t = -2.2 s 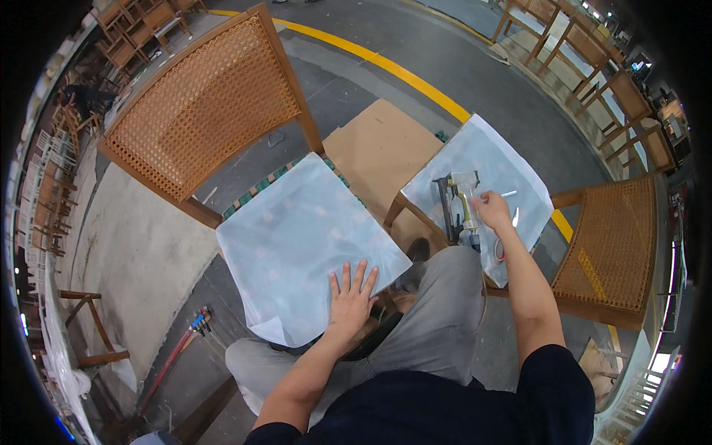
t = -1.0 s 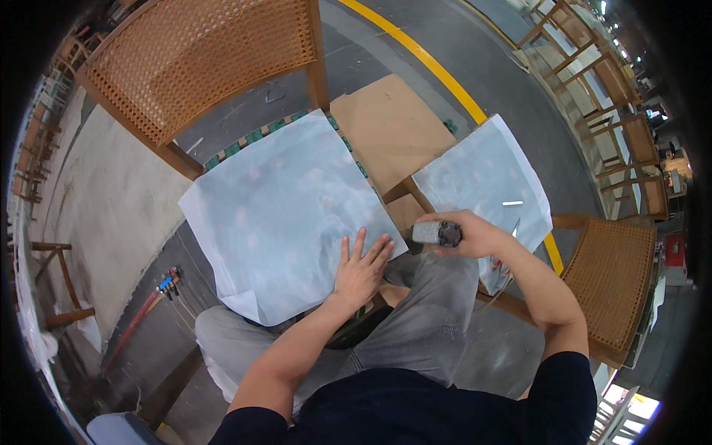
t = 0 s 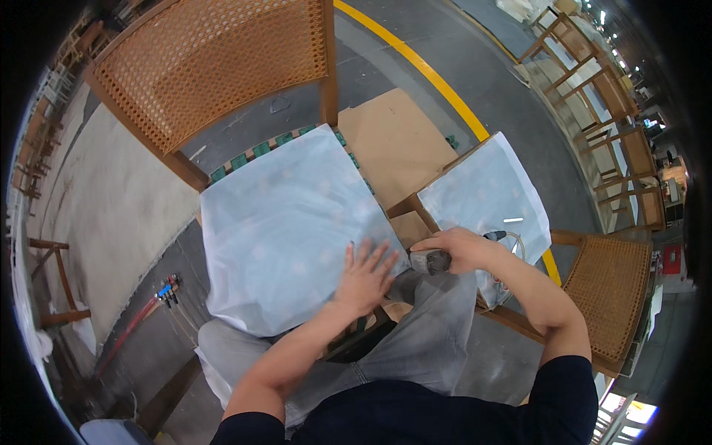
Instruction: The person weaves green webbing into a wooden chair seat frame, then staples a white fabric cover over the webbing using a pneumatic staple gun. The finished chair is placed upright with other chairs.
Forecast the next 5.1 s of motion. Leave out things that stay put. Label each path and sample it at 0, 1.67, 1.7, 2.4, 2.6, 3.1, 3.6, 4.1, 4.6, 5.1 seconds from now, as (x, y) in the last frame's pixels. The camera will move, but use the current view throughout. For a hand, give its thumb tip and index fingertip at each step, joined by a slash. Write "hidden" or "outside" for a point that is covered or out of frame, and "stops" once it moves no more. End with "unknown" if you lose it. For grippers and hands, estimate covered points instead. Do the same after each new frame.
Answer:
pneumatic staple gun: (431, 261) (399, 201) (398, 202) (393, 172) (382, 167) (381, 150) (366, 144) (370, 122) (353, 119) (348, 117)
left hand: (390, 277)/(397, 250) (364, 210)/(365, 185) (365, 211)/(366, 186) unknown
right hand: (446, 267)/(415, 249) (412, 202)/(379, 192) (412, 203)/(378, 193) (404, 175)/(373, 164) (391, 173)/(363, 162) (387, 166)/(360, 147) (377, 154)/(351, 139) (372, 140)/(372, 130) (355, 134)/(354, 121) (349, 133)/(345, 120)

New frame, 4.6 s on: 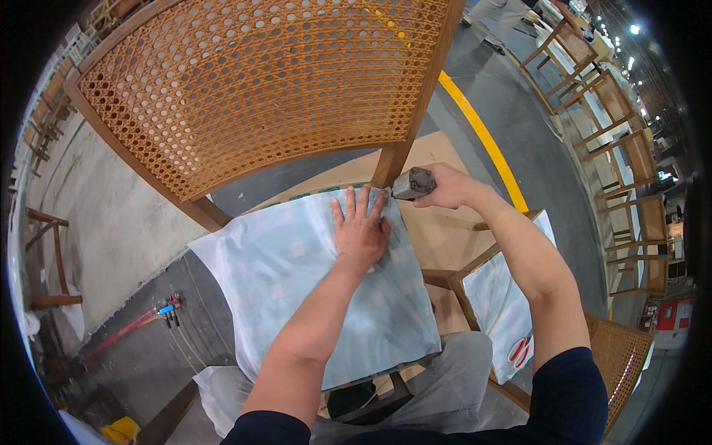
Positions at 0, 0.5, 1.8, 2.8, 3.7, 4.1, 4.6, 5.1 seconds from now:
pneumatic staple gun: (415, 185) (410, 182) (536, 384) (520, 365) (506, 353) (505, 353) (505, 350) (511, 311)
wooden cane-back chair with green webbing: (273, 117) (273, 117) (252, 104) (152, 167) (146, 171) stops
white fabric seat cover: (323, 284) (323, 284) (322, 277) (318, 245) (315, 245) (316, 245) (314, 240) (312, 256)
left hand: (383, 220)/(382, 191) (382, 219)/(380, 190) (248, 322)/(256, 317) (353, 342)/(354, 350) (336, 341)/(338, 344) (347, 350)/(350, 352) (321, 336)/(327, 334) (343, 356)/(347, 353)
right hand: (416, 205)/(414, 186) (410, 202)/(406, 183) (524, 394)/(531, 374) (507, 375)/(510, 362) (493, 363)/(497, 350) (492, 362)/(496, 351) (492, 361)/(496, 346) (500, 326)/(503, 307)

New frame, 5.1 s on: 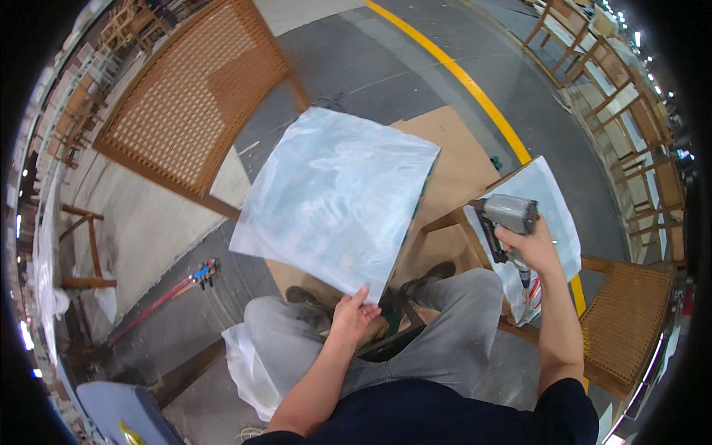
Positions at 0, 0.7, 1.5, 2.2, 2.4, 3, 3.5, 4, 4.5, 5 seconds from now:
pneumatic staple gun: (506, 218) (454, 143) (446, 165) (440, 184) (446, 192) (427, 210) (411, 235) (414, 243) (514, 228) (514, 235)
wooden cane-back chair with green webbing: (206, 122) (220, 107) (204, 116) stops
white fabric seat cover: (337, 200) (345, 198) (346, 198) (353, 196) (351, 197) (350, 199) (346, 197) (343, 200) stops
left hand: (362, 284)/(367, 286) (371, 298)/(371, 297) (376, 302)/(376, 299) (378, 302)/(379, 302) (378, 301)/(379, 302) (380, 302)/(381, 301) (379, 298)/(382, 304) (377, 296)/(378, 301) (335, 294)/(335, 302) (247, 214)/(236, 216)
right hand: (496, 230)/(500, 217) (448, 166)/(455, 162) (444, 188)/(453, 184) (439, 209)/(443, 197) (445, 215)/(452, 210) (432, 234)/(439, 226) (422, 257)/(423, 237) (422, 259)/(427, 243) (511, 210)/(507, 220) (492, 234)/(496, 230)

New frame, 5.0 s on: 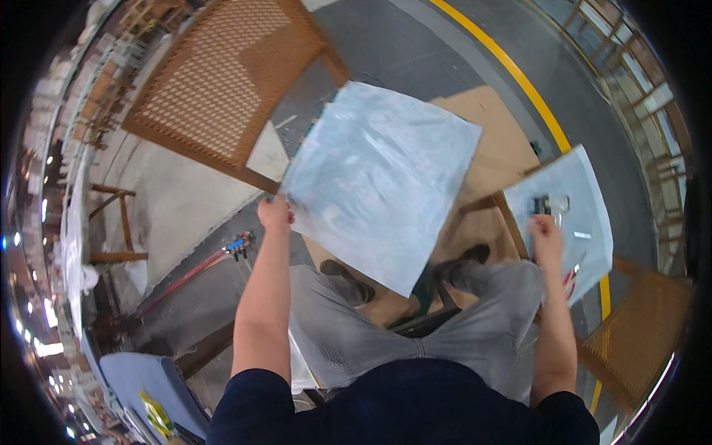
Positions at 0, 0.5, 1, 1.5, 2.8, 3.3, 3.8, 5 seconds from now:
white fabric seat cover: (380, 180) (382, 183) (378, 167) (380, 171) (379, 164) (381, 165) stops
left hand: (283, 191)/(272, 193) (289, 188)/(290, 197) (279, 190)/(285, 194) (288, 192)/(291, 195) (277, 184)/(281, 182) (273, 191)/(277, 184) (403, 261)/(403, 271) (417, 263)/(413, 269)
right hand: (529, 220)/(532, 217) (414, 267)/(419, 279) (440, 231)/(419, 251) (416, 243)/(425, 235) (435, 251)/(433, 254) (421, 256)/(430, 256) (415, 263)/(428, 259) (416, 270)/(419, 271)

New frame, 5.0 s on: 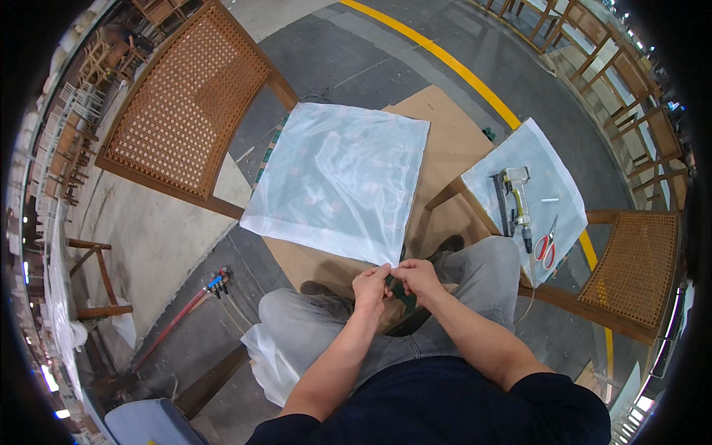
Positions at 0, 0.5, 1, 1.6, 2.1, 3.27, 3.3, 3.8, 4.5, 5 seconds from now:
pneumatic staple gun: (514, 195) (514, 195) (514, 189) (487, 179) (395, 266) (396, 265) (396, 265) (447, 259) (499, 202) (489, 199)
wooden cane-back chair with green webbing: (196, 122) (196, 122) (196, 122) (196, 122) (196, 122) (196, 122) (196, 122) (184, 132) (192, 118) (192, 119)
white fabric seat cover: (340, 180) (345, 179) (342, 181) (329, 188) (335, 184) (336, 192) (337, 190) (321, 184) (316, 199) (313, 202)
left hand: (389, 261)/(387, 269) (391, 263)/(389, 269) (385, 266)/(384, 272) (383, 273)/(381, 276) (392, 269)/(391, 270) (394, 269)/(395, 274) (394, 270)/(396, 275) (305, 221)/(302, 226) (283, 234)/(289, 238) (278, 242)/(283, 246)
right hand: (390, 269)/(393, 269) (534, 191)/(539, 190) (514, 191)/(526, 182) (485, 192)/(490, 177) (422, 276)/(418, 259) (417, 267)/(420, 254) (416, 268)/(419, 255) (451, 257)/(454, 247) (500, 210)/(507, 201) (495, 213)/(499, 205)

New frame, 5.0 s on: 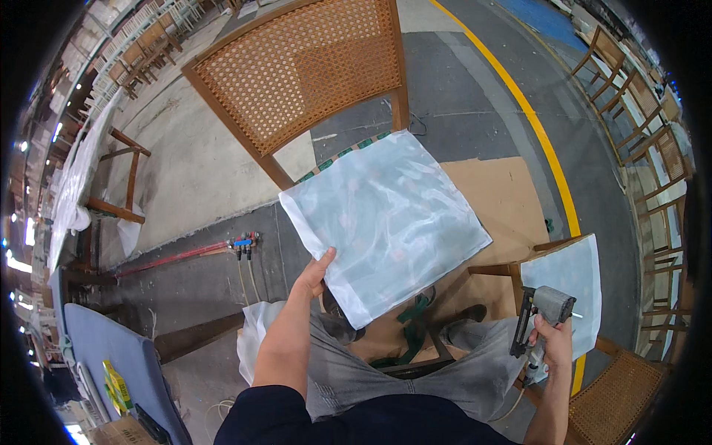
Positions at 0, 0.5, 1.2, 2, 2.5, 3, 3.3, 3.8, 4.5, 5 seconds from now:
pneumatic staple gun: (544, 310) (537, 318) (527, 308) (484, 299) (483, 302) (400, 291) (364, 297) (352, 302) (378, 306) (410, 307)
wooden cane-back chair with green webbing: (314, 89) (359, 78) (335, 105) stops
white fabric seat cover: (384, 222) (405, 235) (394, 247) (396, 250) (402, 251) (396, 249) (393, 243) (388, 240) (397, 247) (390, 244)
left hand: (336, 245)/(334, 247) (362, 259)/(346, 244) (322, 241)/(316, 246) (350, 283)/(341, 287) (347, 283)/(342, 288) (350, 281)/(341, 288) (349, 279)/(342, 285) (348, 278)/(344, 282) (337, 240)/(334, 248) (303, 212)/(307, 217)
right hand: (536, 316)/(541, 310) (527, 324)/(531, 316) (518, 314)/(522, 310) (474, 313)/(479, 299) (472, 316)/(476, 306) (400, 314)/(393, 282) (370, 316)/(356, 290) (358, 320)/(341, 296) (380, 325)/(367, 294) (409, 328)/(401, 295)

